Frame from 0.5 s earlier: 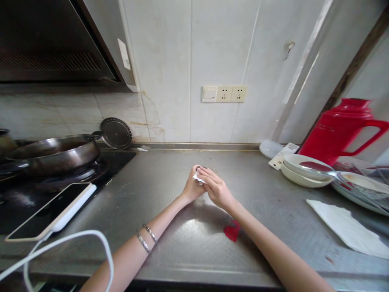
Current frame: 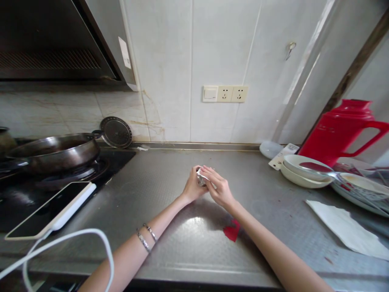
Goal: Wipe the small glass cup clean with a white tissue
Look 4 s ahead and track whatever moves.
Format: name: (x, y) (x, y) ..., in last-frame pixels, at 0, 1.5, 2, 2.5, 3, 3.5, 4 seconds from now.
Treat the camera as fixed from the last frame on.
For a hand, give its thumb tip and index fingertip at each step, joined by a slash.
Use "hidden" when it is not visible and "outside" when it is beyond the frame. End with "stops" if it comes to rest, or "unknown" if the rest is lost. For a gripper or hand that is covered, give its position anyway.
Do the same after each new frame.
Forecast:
small folded white tissue: (201, 174) (214, 167) (199, 176) (199, 176) (202, 172) (207, 171) (197, 183)
right hand: (206, 180)/(198, 172) (214, 171)/(208, 170) (206, 184)/(196, 176) (205, 183)/(196, 176) (207, 179)/(198, 172) (211, 179)/(203, 170) (204, 190)/(194, 182)

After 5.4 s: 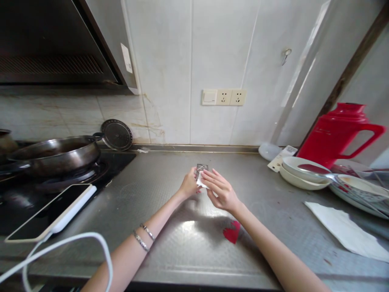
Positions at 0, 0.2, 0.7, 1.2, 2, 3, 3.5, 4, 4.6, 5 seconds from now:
small clear glass cup: (202, 172) (202, 174) (203, 175) (205, 176) (205, 178) (203, 179) (204, 180) (202, 177) stops
small folded white tissue: (201, 181) (208, 171) (209, 166) (211, 166) (212, 166) (205, 173) (204, 175) (200, 175) (207, 171) (205, 174)
left hand: (211, 183)/(203, 173) (212, 183)/(204, 172) (210, 176)/(207, 179) (208, 179)/(211, 178) (209, 189)/(204, 169) (207, 189)/(204, 170) (207, 190)/(206, 172) (211, 189)/(208, 173) (211, 189)/(205, 171) (212, 187)/(204, 172)
right hand: (210, 189)/(200, 181) (213, 181)/(205, 173) (204, 188)/(206, 164) (204, 182)/(206, 165) (211, 172)/(207, 170) (211, 179)/(203, 172) (209, 180)/(200, 174) (207, 184)/(197, 176) (212, 179)/(204, 172) (210, 181)/(201, 174)

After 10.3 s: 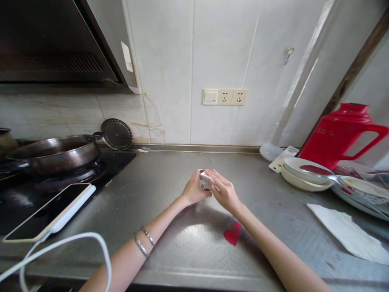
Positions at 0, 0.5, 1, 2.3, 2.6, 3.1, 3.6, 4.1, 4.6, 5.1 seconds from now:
small folded white tissue: (207, 177) (204, 177) (204, 177) (213, 171) (208, 173) (212, 171) (208, 166) (211, 167) (210, 169) (209, 170)
left hand: (210, 192)/(207, 174) (213, 190)/(205, 172) (211, 185)/(203, 172) (215, 189)/(208, 175) (213, 184)/(206, 174) (213, 185)/(207, 175) (213, 181)/(213, 181) (215, 198)/(211, 172) (211, 191)/(205, 172) (211, 191)/(204, 171)
right hand: (211, 182)/(203, 174) (211, 184)/(202, 176) (210, 185)/(201, 176) (216, 177)/(208, 170) (212, 181)/(205, 172) (214, 178)/(207, 170) (206, 190)/(206, 166) (206, 186)/(206, 169) (212, 176)/(206, 172) (212, 176)/(204, 178)

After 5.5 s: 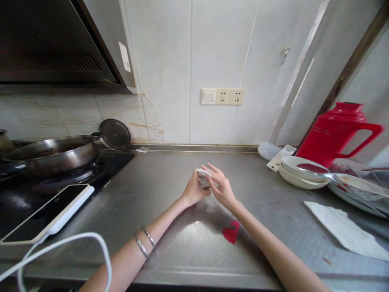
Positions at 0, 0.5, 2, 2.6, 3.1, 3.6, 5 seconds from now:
small clear glass cup: (204, 180) (202, 178) (200, 174) (200, 176) (199, 176) (199, 174) (201, 173)
small folded white tissue: (202, 173) (202, 175) (197, 179) (197, 175) (197, 173) (199, 173) (197, 179)
left hand: (211, 190)/(206, 173) (214, 190)/(206, 170) (210, 184)/(207, 176) stops
right hand: (207, 178)/(199, 172) (207, 183)/(199, 173) (204, 186)/(195, 178) (204, 183)/(194, 174) (204, 181)/(194, 173) (204, 181)/(195, 172) (204, 186)/(195, 178)

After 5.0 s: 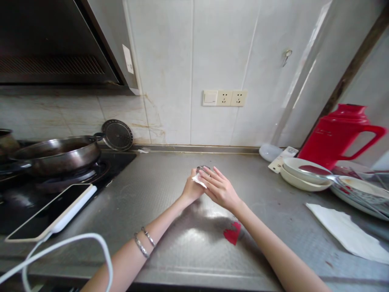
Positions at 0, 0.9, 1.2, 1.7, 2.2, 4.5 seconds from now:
small clear glass cup: (202, 174) (204, 173) (204, 172) (211, 175) (207, 178) (201, 176)
small folded white tissue: (199, 179) (212, 164) (210, 163) (213, 162) (208, 165) (201, 175)
left hand: (211, 183)/(205, 175) (214, 182)/(207, 175) (213, 179)/(209, 178) (211, 192)/(204, 167) (214, 191)/(209, 168) (212, 186)/(200, 167)
right hand: (206, 187)/(197, 178) (214, 174)/(207, 165) (209, 185)/(208, 164) (208, 184)/(209, 163) (208, 178)/(205, 166) (208, 182)/(200, 173)

